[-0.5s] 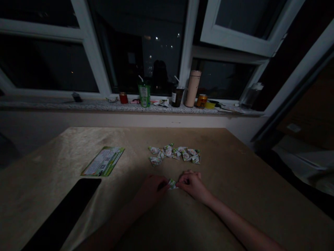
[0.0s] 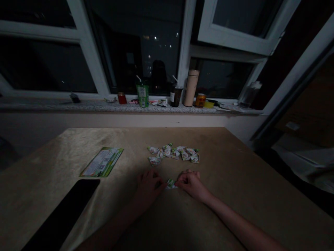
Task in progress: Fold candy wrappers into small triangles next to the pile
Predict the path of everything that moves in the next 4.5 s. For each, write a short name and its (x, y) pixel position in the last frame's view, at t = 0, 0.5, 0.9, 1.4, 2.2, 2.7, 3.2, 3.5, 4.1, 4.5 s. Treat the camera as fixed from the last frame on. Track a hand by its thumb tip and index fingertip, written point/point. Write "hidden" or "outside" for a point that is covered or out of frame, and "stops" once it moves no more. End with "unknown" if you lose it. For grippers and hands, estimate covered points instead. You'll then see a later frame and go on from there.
left hand: (165, 183)/(163, 185) (164, 183)/(163, 185) (164, 183)/(164, 184) (164, 192)/(174, 186) (180, 219)/(175, 189) (180, 216)/(175, 190) (180, 222)/(175, 189) (181, 226)/(175, 188) (181, 206)/(179, 187) (179, 200)/(180, 185)
right hand: (175, 183)/(178, 187) (176, 182)/(178, 186) (176, 183)/(180, 185) (177, 182)/(180, 184) (176, 185)/(180, 185) (175, 185)/(179, 184) (177, 185)/(179, 185) (177, 185)/(181, 182) (172, 180)/(171, 180) unknown

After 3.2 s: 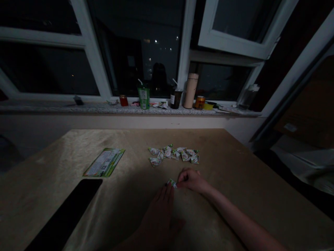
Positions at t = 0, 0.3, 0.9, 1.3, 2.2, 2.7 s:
green and white candy wrapper: (172, 183) (172, 184) (170, 185) (178, 184) stops
left hand: (180, 222)/(175, 190) (182, 226)/(175, 188) (181, 206)/(179, 188) (179, 201)/(181, 186) (181, 196)/(183, 185) (179, 195)/(182, 185)
right hand: (177, 186)/(179, 185) (177, 186)/(181, 183) (173, 180)/(172, 180) unknown

